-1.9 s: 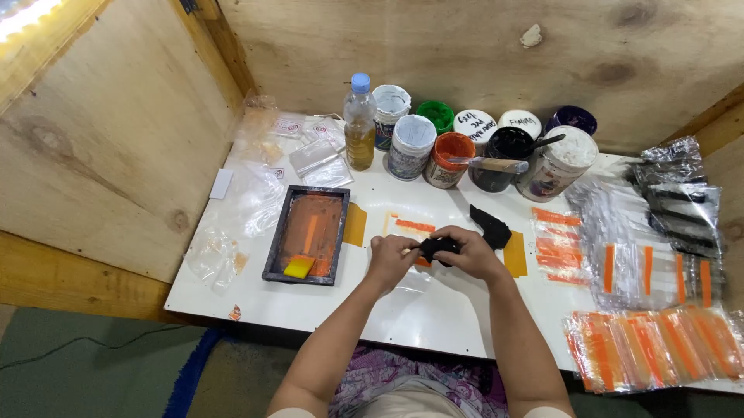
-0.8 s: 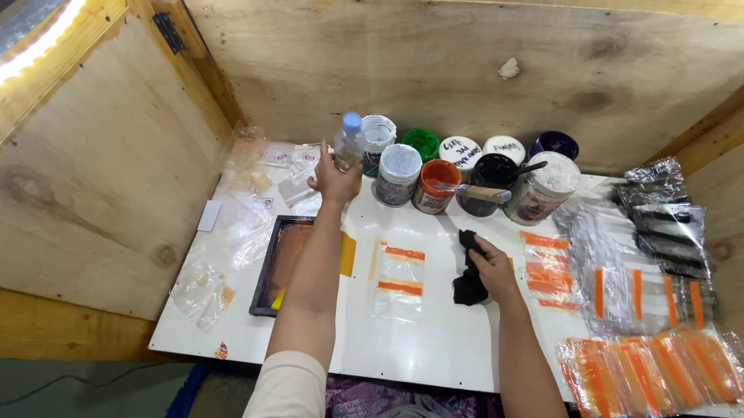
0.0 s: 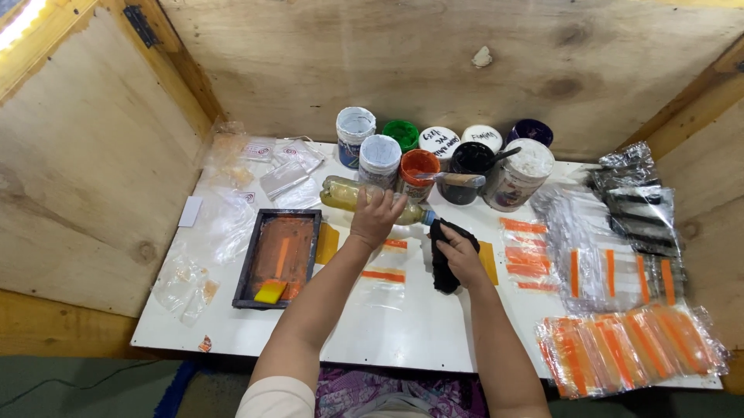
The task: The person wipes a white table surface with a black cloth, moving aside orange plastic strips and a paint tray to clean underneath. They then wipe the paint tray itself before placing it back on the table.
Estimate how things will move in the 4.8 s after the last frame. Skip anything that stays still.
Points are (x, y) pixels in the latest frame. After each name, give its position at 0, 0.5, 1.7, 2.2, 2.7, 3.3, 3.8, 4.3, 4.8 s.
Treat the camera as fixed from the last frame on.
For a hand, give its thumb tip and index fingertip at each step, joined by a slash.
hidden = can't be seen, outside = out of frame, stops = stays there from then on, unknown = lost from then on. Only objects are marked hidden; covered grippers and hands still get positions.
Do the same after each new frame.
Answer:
black cloth: (445, 257) (446, 259) (455, 251) (452, 245) (453, 248) (440, 238) (382, 228) (399, 228) (382, 226)
blue-capped bottle of yellow liquid: (372, 201) (385, 199) (345, 161) (336, 160) (338, 171) stops
left hand: (395, 203)/(403, 198) (409, 205)/(420, 199) (362, 172)/(343, 146) (349, 176)/(315, 154) (364, 240)/(366, 231) (360, 255)/(368, 249) (367, 264)/(372, 258) (351, 239)/(359, 225) (360, 244)/(370, 231)
right hand: (441, 243)/(436, 225) (443, 244)/(439, 225) (463, 225)/(463, 210) (442, 236)/(432, 219) (449, 250)/(436, 235) (425, 231)/(417, 225) (370, 236)/(360, 233) (359, 244)/(358, 243) (390, 231)/(378, 230)

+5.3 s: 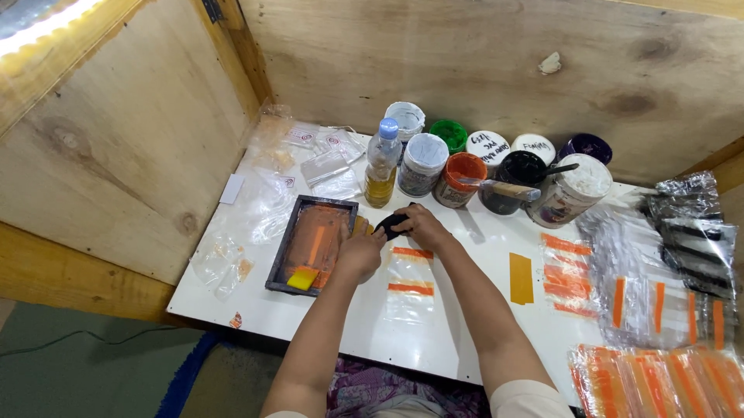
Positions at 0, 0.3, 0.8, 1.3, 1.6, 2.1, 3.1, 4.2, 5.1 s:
black cloth: (395, 223) (401, 229) (460, 246) (454, 232) (439, 235) (436, 230) (503, 297) (480, 280) (481, 271)
clear plastic bag with two orange stripes: (410, 275) (410, 275) (410, 275) (410, 275) (410, 275) (410, 275) (439, 252) (431, 251) (421, 261)
left hand: (372, 251)/(384, 235) (376, 254)/(388, 239) (428, 256)/(445, 246) (419, 234)/(431, 224) (395, 245)/(413, 235) (390, 238)/(406, 227) (428, 263)/(429, 244) (426, 294)/(429, 288) (398, 279)/(387, 268)
right hand: (399, 232)/(392, 227) (405, 239)/(398, 234) (466, 252)/(453, 251) (450, 234)/(432, 225) (438, 244)/(422, 238) (421, 226)/(404, 223) (497, 265)/(486, 256) (469, 248)/(455, 239) (463, 238)/(452, 235)

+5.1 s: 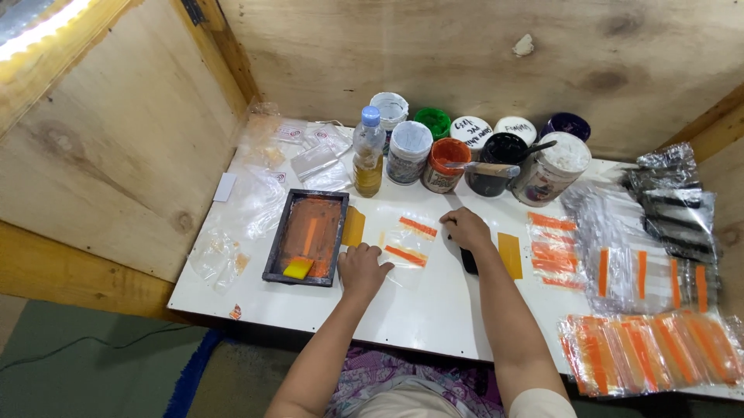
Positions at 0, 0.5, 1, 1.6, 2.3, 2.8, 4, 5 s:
black cloth: (468, 252) (461, 240) (425, 277) (409, 277) (405, 256) (479, 246) (450, 292) (458, 294)
clear plastic bag with two orange stripes: (409, 245) (411, 247) (391, 201) (383, 201) (378, 205) (422, 254) stops
left hand: (389, 265)/(378, 255) (383, 266)/(382, 262) (366, 214)/(364, 215) (358, 213)/(355, 214) (352, 216)/(350, 218) (397, 239)/(399, 234) (445, 268)/(446, 263) (462, 270)/(460, 267)
right hand: (450, 221)/(440, 220) (445, 214)/(443, 198) (381, 262)/(370, 259) (361, 272)/(347, 264) (364, 239)/(366, 219) (468, 220)/(469, 206) (463, 274)/(458, 271) (480, 271)/(476, 255)

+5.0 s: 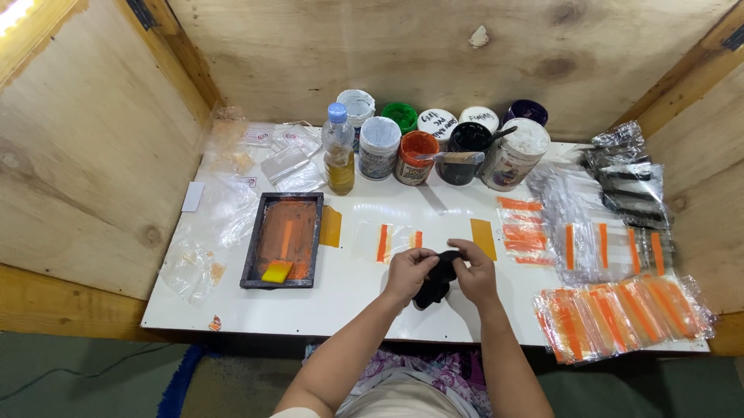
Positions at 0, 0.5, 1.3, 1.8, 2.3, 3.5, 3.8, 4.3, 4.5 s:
black cloth: (436, 281) (429, 286) (434, 296) (435, 302) (448, 311) (441, 310) (448, 304) (430, 294) (428, 294)
clear plastic bag with two orange stripes: (394, 243) (394, 243) (391, 245) (398, 265) (401, 269) (400, 263) (404, 246) (394, 257) (394, 255)
left hand: (438, 257)/(436, 255) (427, 254)/(428, 251) (359, 258)/(364, 244) (363, 239)/(361, 234) (395, 243)/(384, 236) (391, 242)/(387, 241) (390, 232)/(386, 235) (376, 233)/(379, 226) (378, 231)/(373, 213)
right hand: (455, 257)/(450, 241) (434, 259)/(431, 249) (406, 264)/(404, 254) (419, 271)/(414, 263) (447, 291)/(440, 287) (431, 285)/(424, 276) (443, 262)/(435, 252) (387, 242)/(383, 235) (384, 242)/(381, 236)

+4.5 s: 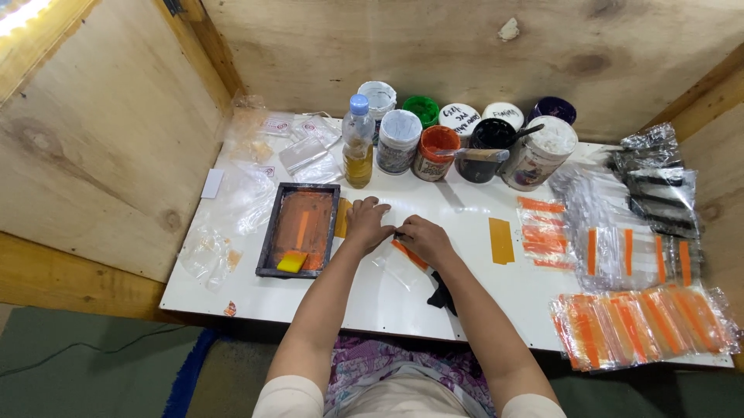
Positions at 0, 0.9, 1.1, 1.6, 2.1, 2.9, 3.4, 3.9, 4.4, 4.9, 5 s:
black cloth: (442, 293) (441, 292) (442, 291) (443, 290) (447, 292) (456, 300) (459, 298) (446, 296) stops
left hand: (394, 227)/(389, 208) (392, 233)/(388, 208) (391, 234)/(389, 209) (390, 235)/(389, 210) (391, 236)/(389, 212) (392, 237)/(390, 214) (392, 240)/(391, 227) (399, 268)/(397, 262) stops
right hand: (399, 238)/(397, 232) (400, 241)/(395, 236) (401, 245)/(396, 240) (410, 246)/(400, 245) (420, 249)/(402, 248) (438, 266)/(426, 264) (462, 259)/(453, 251) (421, 241)/(412, 237) (409, 237)/(402, 235) stops

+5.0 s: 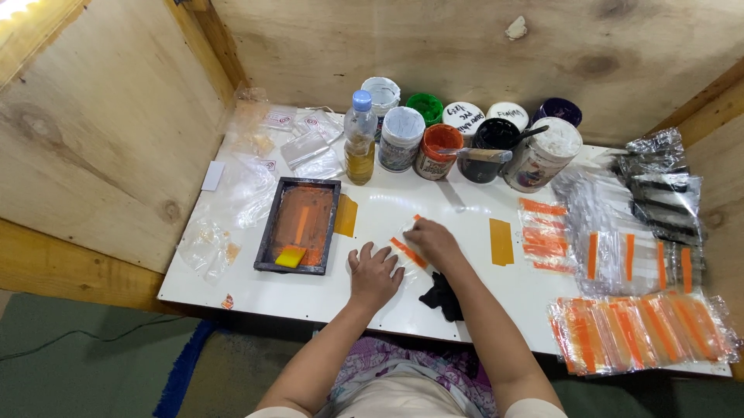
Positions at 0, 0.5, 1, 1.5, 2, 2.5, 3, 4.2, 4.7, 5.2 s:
black cloth: (442, 294) (441, 293) (442, 294) (447, 294) (446, 295) (449, 297) (455, 297) (451, 291) (458, 290) (461, 295)
left hand: (401, 269)/(395, 261) (393, 229)/(387, 214) (398, 234)/(387, 209) (399, 228)/(388, 210) (400, 236)/(388, 209) (400, 236)/(389, 208) (401, 232)/(389, 211) (440, 238)/(468, 236) (467, 247)/(469, 240) (412, 216)/(409, 212)
right hand: (412, 240)/(402, 239) (412, 242)/(402, 240) (408, 246)/(404, 247) (423, 247)/(416, 247) (416, 252)/(410, 252) (425, 260)/(420, 258) (456, 257)/(449, 260) (454, 237)/(455, 231) (489, 233)/(491, 228) (487, 255)/(487, 249)

